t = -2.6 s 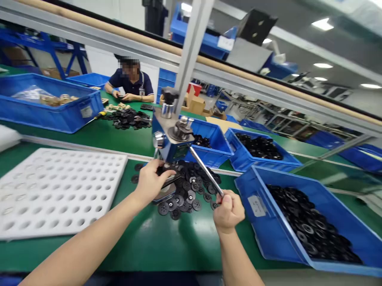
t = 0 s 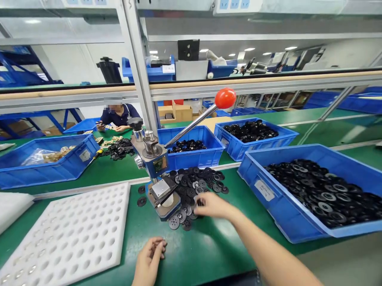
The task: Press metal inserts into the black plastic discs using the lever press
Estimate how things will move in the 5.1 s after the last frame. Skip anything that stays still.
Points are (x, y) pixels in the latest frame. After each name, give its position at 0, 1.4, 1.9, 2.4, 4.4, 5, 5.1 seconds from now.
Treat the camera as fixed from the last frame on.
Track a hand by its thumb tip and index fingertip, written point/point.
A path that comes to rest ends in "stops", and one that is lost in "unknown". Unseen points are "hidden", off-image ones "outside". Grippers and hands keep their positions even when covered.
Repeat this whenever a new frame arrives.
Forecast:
right hand: (192, 204)/(196, 201) (202, 198)/(200, 189) (203, 197)/(200, 190) (206, 198)/(207, 193) (206, 199)/(210, 195) (209, 201)/(210, 201) (207, 204)/(208, 204)

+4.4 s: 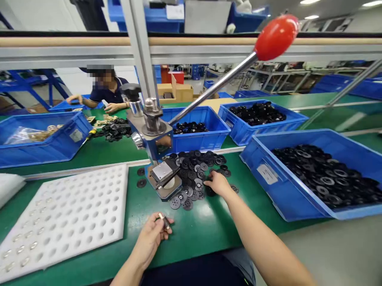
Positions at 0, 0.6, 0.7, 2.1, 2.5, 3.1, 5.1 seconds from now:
small cylindrical metal insert: hidden (173, 221) (172, 222) (182, 223) (181, 223) (186, 219) (181, 221)
black perforated plastic disc: (208, 180) (211, 185) (210, 186) (182, 222) (181, 222) (185, 218) (181, 221)
right hand: (205, 182)/(209, 178) (209, 184)/(210, 184) (208, 187)/(208, 187) (183, 228)/(173, 213) (186, 234)/(178, 214) (189, 233)/(181, 215) (205, 171)/(206, 168)

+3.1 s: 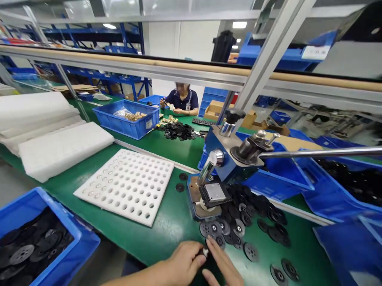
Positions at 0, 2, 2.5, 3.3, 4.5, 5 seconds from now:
small cylindrical metal insert: (205, 252) (203, 252) (205, 251) hidden (188, 239) (187, 240)
black perforated plastic disc: (206, 250) (204, 252) (204, 251) hidden (188, 239) (187, 240)
black plastic disc with hub: hidden (256, 222) (251, 238) (220, 268) (235, 268) (234, 268)
right hand: (205, 271)/(205, 245) (249, 213)/(249, 210) (247, 235)/(244, 228) (212, 267)/(219, 254) (226, 267)/(232, 254) outside

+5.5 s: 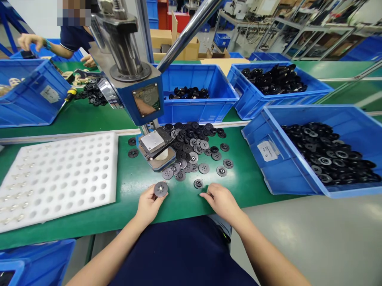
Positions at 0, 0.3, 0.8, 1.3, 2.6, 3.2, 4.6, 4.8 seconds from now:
steel press lever with red knob: (189, 32) (189, 32) (189, 32) (189, 32) (189, 32) (189, 32) hidden (225, 100)
small cylindrical metal insert: (161, 189) (161, 190) (161, 190) (165, 190) (166, 198) (168, 188) hidden hidden
black perforated plastic disc: (161, 189) (161, 190) (161, 190) (165, 190) (164, 197) (165, 189) (151, 134) (151, 135)
black plastic disc with hub: (198, 184) (198, 184) (198, 184) (192, 184) (166, 197) (168, 188) (152, 132) (152, 133)
left hand: (166, 192)/(165, 186) (166, 192)/(166, 192) (166, 193)/(166, 193) (168, 192)/(166, 196) (168, 197)/(170, 196) (167, 198)/(163, 195) (158, 136)/(159, 134) (160, 137)/(160, 133)
right hand: (204, 190)/(207, 196) (209, 191)/(205, 191) (213, 194)/(213, 195) (190, 189)/(188, 180) (164, 203)/(163, 194) (180, 186)/(176, 183) unknown

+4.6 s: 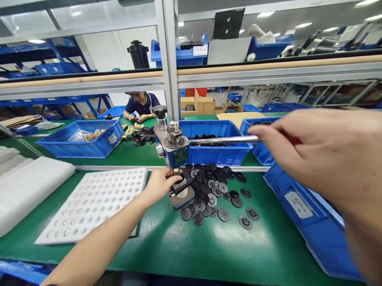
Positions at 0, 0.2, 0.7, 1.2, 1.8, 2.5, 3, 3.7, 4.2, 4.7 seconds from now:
steel press lever with red knob: hidden (235, 153) (229, 159) (224, 166) (218, 171) (203, 173) (201, 169) (211, 142) (221, 114) (221, 114)
small cylindrical metal insert: hidden hidden hidden hidden hidden hidden hidden hidden (180, 229) (188, 233)
black perforated plastic disc: (175, 173) (175, 174) (176, 175) (176, 174) (173, 174) (170, 174) (169, 174) (172, 174) (180, 229) (186, 234)
black plastic disc with hub: (177, 172) (177, 172) (177, 173) (177, 172) (175, 172) (172, 173) (170, 173) (173, 172) (180, 228) (187, 233)
left hand: (182, 176)/(182, 174) (182, 177)/(183, 173) (184, 177)/(184, 173) (185, 177)/(184, 173) (183, 176)/(180, 172) (181, 177)/(177, 171) (177, 176)/(173, 168) (180, 175)/(175, 175) (181, 221)/(184, 223) (184, 223)/(188, 225)

